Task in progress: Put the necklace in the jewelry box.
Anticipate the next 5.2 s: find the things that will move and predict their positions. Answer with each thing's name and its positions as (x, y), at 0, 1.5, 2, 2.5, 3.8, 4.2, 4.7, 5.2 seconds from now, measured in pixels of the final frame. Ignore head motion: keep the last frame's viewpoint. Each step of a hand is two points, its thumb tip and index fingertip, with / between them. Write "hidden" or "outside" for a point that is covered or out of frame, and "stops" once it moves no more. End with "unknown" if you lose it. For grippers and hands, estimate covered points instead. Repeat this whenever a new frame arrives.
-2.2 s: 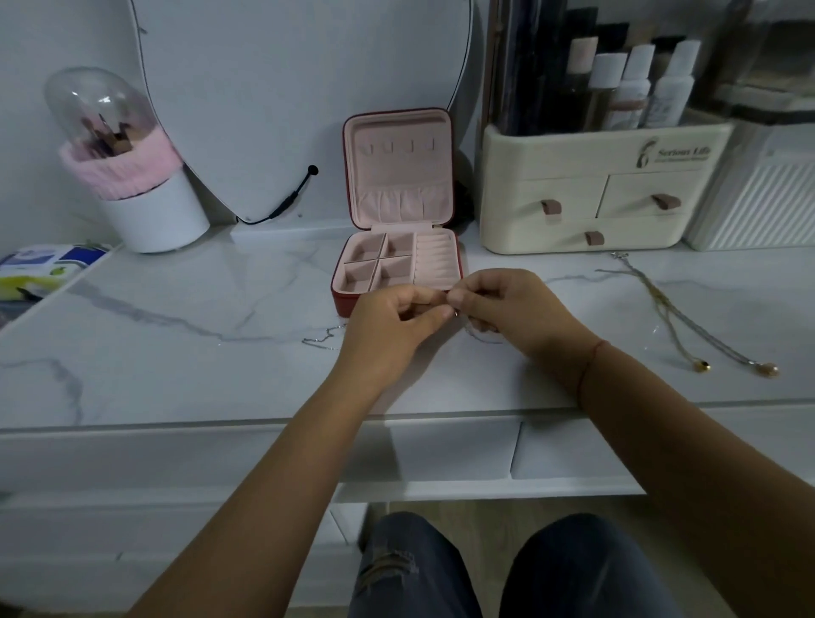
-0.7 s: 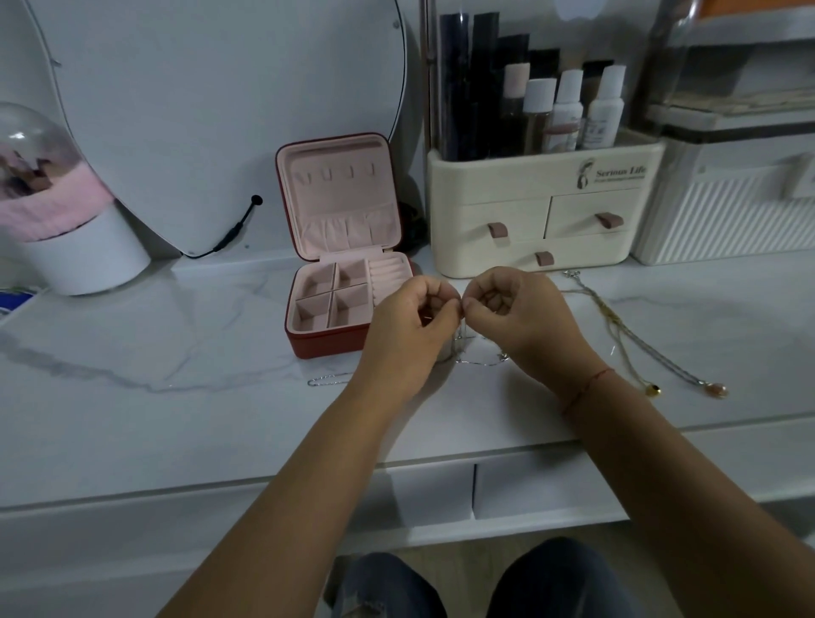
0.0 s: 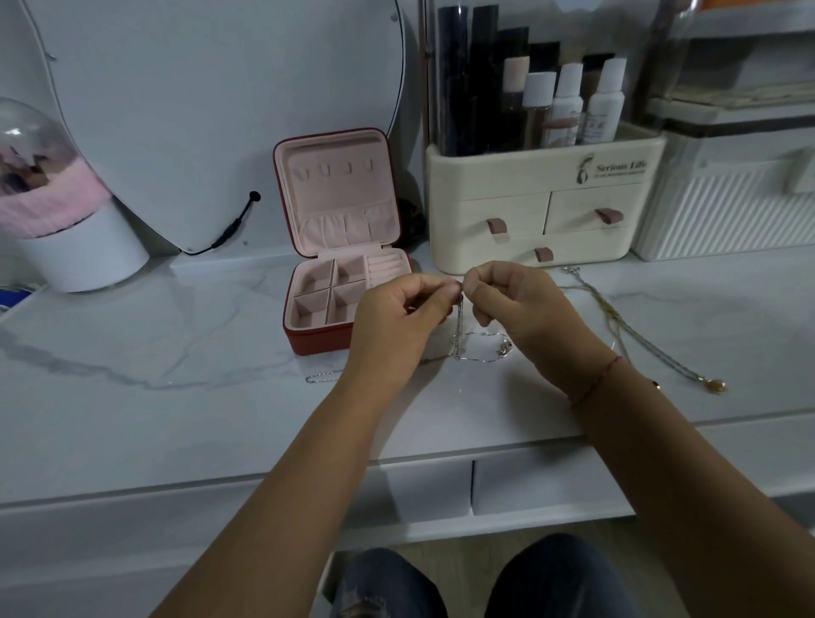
left hand: (454, 283)/(463, 280) (460, 295)/(474, 297) (450, 289)/(456, 283) (448, 290)/(457, 293) (459, 300)/(463, 289) (458, 296)/(462, 290) (451, 297)/(452, 296) (455, 295)/(454, 294)
right hand: (464, 280)/(461, 296) (486, 271)/(486, 288) (463, 284)/(463, 275) (458, 288)/(456, 289) (468, 289)/(463, 300) (468, 286)/(464, 298) (470, 286)/(467, 280) (466, 296)/(463, 293)

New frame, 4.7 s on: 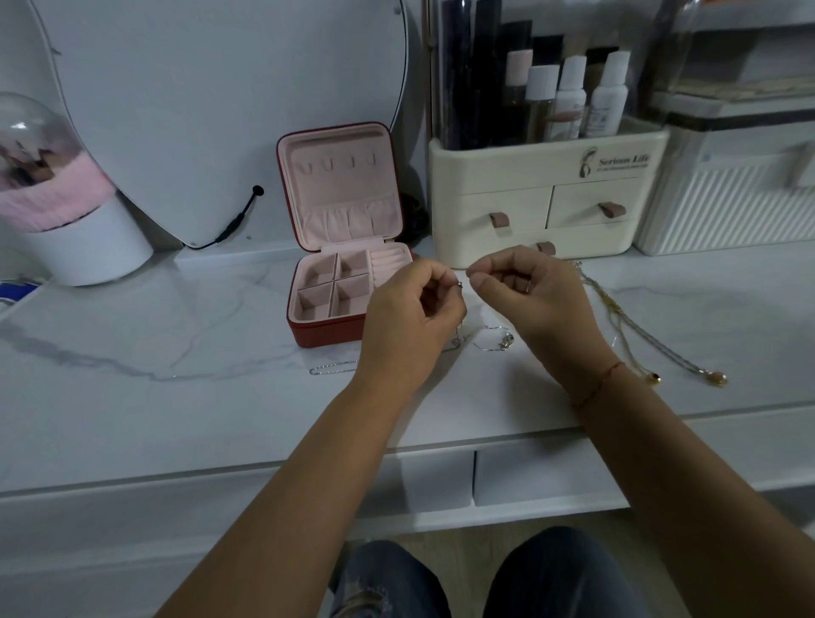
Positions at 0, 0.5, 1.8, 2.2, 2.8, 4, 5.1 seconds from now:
thin silver chain necklace: (460, 326) (458, 326) (473, 327) (471, 329) (467, 331) (455, 349) (458, 329)
left hand: (453, 290)/(454, 289) (457, 288)/(456, 287) (469, 294)/(474, 291) (467, 295)/(474, 295) (462, 285)/(468, 294) (445, 324)/(449, 332) (419, 252)/(419, 254)
right hand: (472, 279)/(469, 273) (468, 289)/(465, 286) (479, 294)/(478, 299) (474, 299)/(474, 303) (477, 287)/(483, 298) (463, 290)/(457, 296) (529, 233)/(531, 263)

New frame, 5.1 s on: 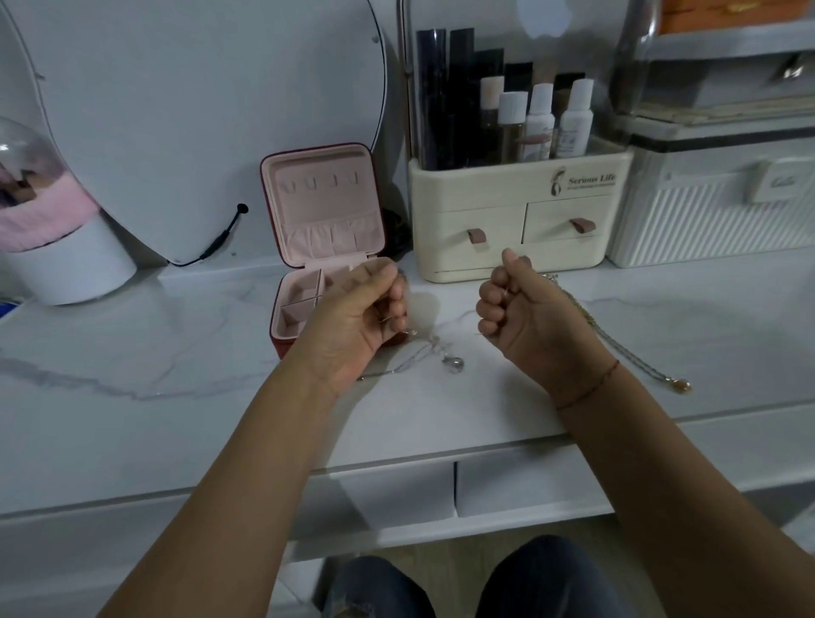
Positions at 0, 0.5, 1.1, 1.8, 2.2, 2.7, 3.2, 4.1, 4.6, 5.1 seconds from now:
thin silver chain necklace: (436, 343) (410, 333) (421, 355) (409, 332) (427, 331) (429, 335) (416, 333) (392, 332) (396, 351) (398, 352)
left hand: (397, 269)/(396, 272) (392, 322)/(397, 288) (420, 354)/(435, 345) (409, 301)/(418, 295) (427, 295)/(436, 300) (423, 304)/(431, 305) (401, 279)/(407, 288) (325, 257)/(338, 244) (365, 331)/(375, 307) (375, 330)/(388, 317)
right hand: (501, 250)/(504, 279) (490, 229)/(481, 248) (488, 228)/(477, 249) (410, 320)/(409, 323) (420, 307)/(428, 293) (430, 306)/(428, 304) (459, 292)/(453, 293) (503, 280)/(502, 287) (504, 248)/(497, 257) (489, 215)/(484, 227)

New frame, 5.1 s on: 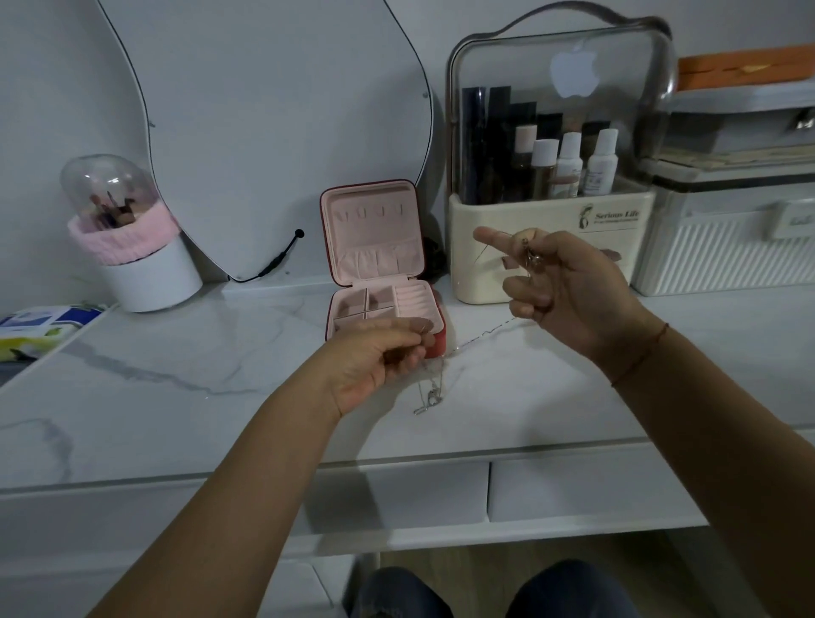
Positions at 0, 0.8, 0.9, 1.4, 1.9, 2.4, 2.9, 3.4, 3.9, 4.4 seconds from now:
thin silver chain necklace: (443, 359) (409, 314) (410, 309) (390, 325) (463, 324) (480, 343) (460, 364) (468, 366) (470, 371) (471, 378)
left hand: (422, 340)/(434, 329) (364, 344)/(372, 350) (357, 350)/(370, 355) (322, 320)/(339, 328) (470, 330)/(466, 335) (455, 326)/(469, 343) (453, 315)/(461, 330) (467, 322)/(471, 326) (469, 331)/(477, 337) (470, 346)/(466, 343)
right hand: (526, 244)/(523, 254) (495, 149)/(488, 164) (501, 145)/(492, 157) (513, 179)/(511, 193) (488, 164)/(480, 177) (506, 230)/(492, 247) (479, 321)/(472, 320) (473, 323)/(473, 324) (475, 332)/(471, 337) (473, 346)/(471, 348)

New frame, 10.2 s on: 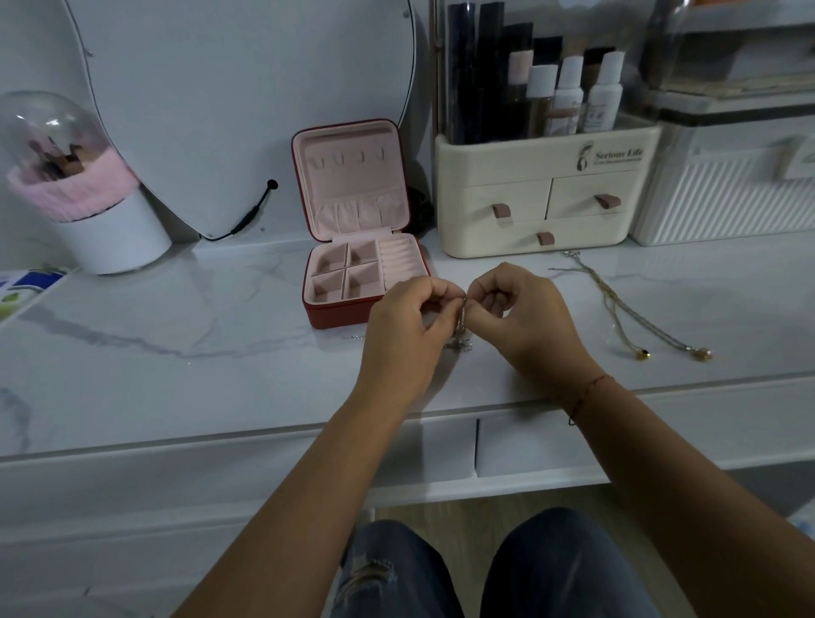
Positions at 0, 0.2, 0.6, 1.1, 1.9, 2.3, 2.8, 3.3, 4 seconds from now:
left hand: (456, 299)/(458, 291) (459, 302)/(464, 298) (450, 304)/(460, 305) (463, 297)/(471, 290) (444, 306)/(460, 300) (465, 308)/(469, 305) (454, 313)/(464, 318) (464, 304)/(470, 296) (445, 304)/(458, 313)
right hand: (464, 307)/(469, 305) (464, 307)/(464, 306) (471, 300)/(470, 301) (475, 293)/(471, 299) (473, 297)/(468, 305) (474, 298)/(467, 306) (473, 296)/(471, 307) (471, 300)/(466, 308) (465, 304)/(465, 312)

